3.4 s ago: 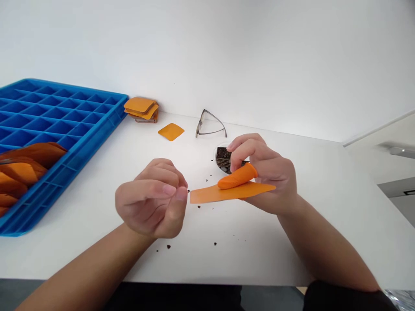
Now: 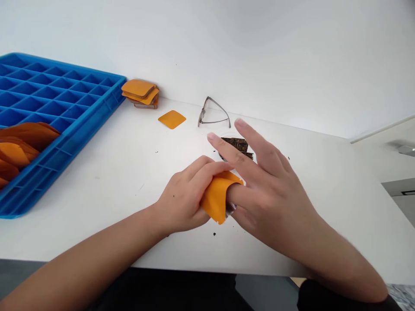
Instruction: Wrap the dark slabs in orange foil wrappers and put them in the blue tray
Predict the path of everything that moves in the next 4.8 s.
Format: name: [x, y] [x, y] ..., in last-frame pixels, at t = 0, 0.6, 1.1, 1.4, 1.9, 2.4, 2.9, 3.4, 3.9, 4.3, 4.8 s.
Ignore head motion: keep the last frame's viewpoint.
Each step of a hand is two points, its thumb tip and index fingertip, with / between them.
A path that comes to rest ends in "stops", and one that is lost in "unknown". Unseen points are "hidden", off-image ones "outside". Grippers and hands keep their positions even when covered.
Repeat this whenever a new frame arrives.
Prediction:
orange foil wrapper: [219, 195] [214, 193] [214, 190] [214, 189] [216, 195] [211, 189] [207, 190] [206, 187] [207, 187] [206, 192] [201, 188]
left hand: [221, 193]/[231, 170] [233, 213]/[234, 189] [236, 233]/[237, 177] [236, 211]/[231, 180] [238, 231]/[232, 188] [219, 196]/[224, 184] [222, 194]/[226, 181] [217, 185]/[218, 176] [219, 184]/[216, 176] [215, 185]/[217, 182] [208, 182]/[211, 177]
right hand: [228, 185]/[232, 201] [229, 178]/[223, 196] [235, 176]/[223, 189] [230, 180]/[222, 190] [220, 204]/[223, 205] [238, 187]/[223, 203] [237, 185]/[211, 204] [243, 178]/[216, 197] [278, 180]/[239, 199] [254, 148]/[249, 133] [245, 143]/[244, 137]

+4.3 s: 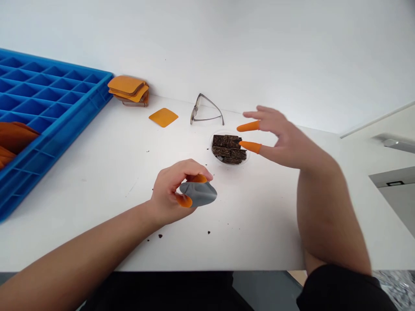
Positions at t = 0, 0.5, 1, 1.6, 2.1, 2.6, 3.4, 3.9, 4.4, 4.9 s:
orange foil wrapper: [197, 192] [192, 187] [192, 184] [191, 189] [200, 191] [203, 189] [204, 180] [203, 184] [198, 175] [198, 176]
dark square slab: [222, 141] [222, 141] [222, 141] [222, 141] [222, 141] [224, 141] [249, 173] [221, 167] [213, 165] [205, 168]
left hand: [207, 184]/[208, 180] [200, 181]/[202, 176] [199, 179]/[202, 174] [200, 181]/[203, 178] [205, 183]/[209, 179] [204, 183]/[213, 179] [210, 185]/[213, 173] [210, 185]/[212, 170] [202, 183]/[207, 165] [205, 184]/[209, 166]
right hand: [246, 145]/[240, 130] [238, 141]/[237, 135] [242, 143]/[238, 140] [240, 145]/[238, 145] [227, 141]/[225, 133] [225, 140]/[222, 139] [278, 159]/[266, 168] [244, 162]/[235, 176] [237, 183]/[222, 196] [222, 182]/[220, 196]

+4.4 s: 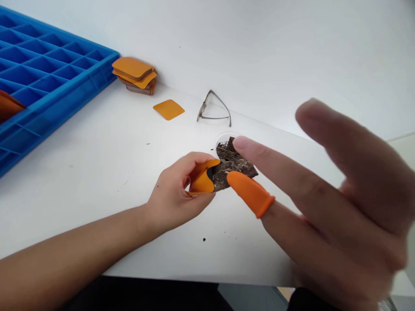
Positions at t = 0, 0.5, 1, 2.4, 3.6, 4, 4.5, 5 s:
orange foil wrapper: [203, 178] [202, 179] [202, 178] [205, 181] [207, 189] [201, 189] [200, 184] [187, 174]
dark square slab: [230, 174] [220, 175] [214, 177] [214, 178] hidden hidden hidden hidden
left hand: [206, 187]/[215, 169] [208, 188]/[216, 170] [212, 187]/[218, 168] [218, 184]/[235, 166] [226, 193]/[237, 181] [226, 191]/[231, 183] [228, 192]/[221, 193] [216, 175]/[215, 170]
right hand: [252, 195]/[235, 211] [235, 193]/[230, 208] [247, 184]/[228, 179] [233, 177]/[226, 180] [243, 191]/[243, 203] [241, 187]/[235, 204] [238, 178]/[212, 185] [223, 184]/[214, 174]

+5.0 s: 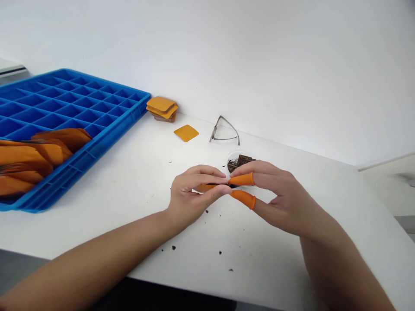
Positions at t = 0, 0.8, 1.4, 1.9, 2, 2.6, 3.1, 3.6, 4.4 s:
orange foil wrapper: [209, 187] [220, 178] [220, 177] [222, 172] [223, 174] [223, 173] [224, 177] [225, 178] [224, 166]
left hand: [232, 187]/[231, 183] [235, 189]/[230, 173] [228, 180]/[234, 178] [216, 176]/[229, 162] [217, 178]/[231, 164] [217, 178]/[232, 165] [220, 180]/[234, 169] [226, 184]/[235, 172] [120, 217]/[96, 177]
right hand: [237, 195]/[230, 187] [245, 173]/[238, 173] [245, 180]/[234, 173] [261, 182]/[237, 171] [262, 182]/[237, 171] [258, 182]/[234, 176] [249, 183]/[231, 181] [241, 186]/[239, 169] [235, 171]/[234, 162]

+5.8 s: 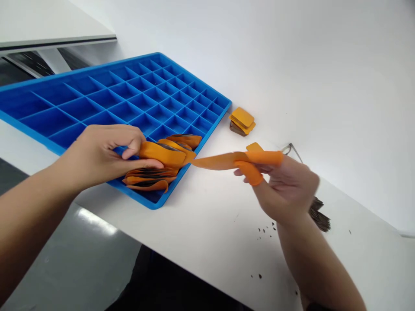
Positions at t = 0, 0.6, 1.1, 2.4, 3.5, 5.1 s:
orange foil wrapper: [220, 161] [168, 156] [163, 167] [160, 167] [164, 166] [162, 160]
left hand: [156, 171]/[120, 156] [148, 171]/[145, 165] [133, 181]/[147, 175] [138, 164]/[138, 169] [137, 163]/[140, 170] [138, 171]/[139, 169]
right hand: [243, 168]/[245, 157] [192, 159]/[185, 167] [183, 168]/[186, 181] [177, 167]/[185, 186] [184, 164]/[184, 173] [177, 162]/[177, 150]

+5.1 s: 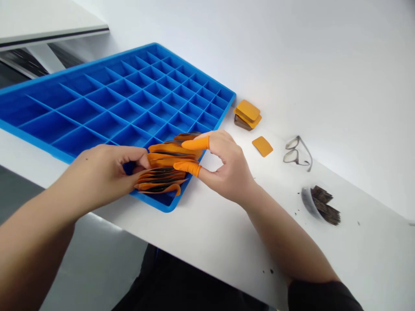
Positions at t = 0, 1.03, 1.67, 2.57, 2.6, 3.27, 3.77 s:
orange foil wrapper: [170, 162] [182, 160] [177, 161] [170, 157] [170, 157] [169, 158] [245, 122]
right hand: [186, 164]/[186, 152] [205, 156]/[200, 133] [207, 154]/[196, 158] [201, 151]/[184, 158] [201, 151]/[184, 158] [192, 169]/[193, 165] [266, 128]/[276, 128]

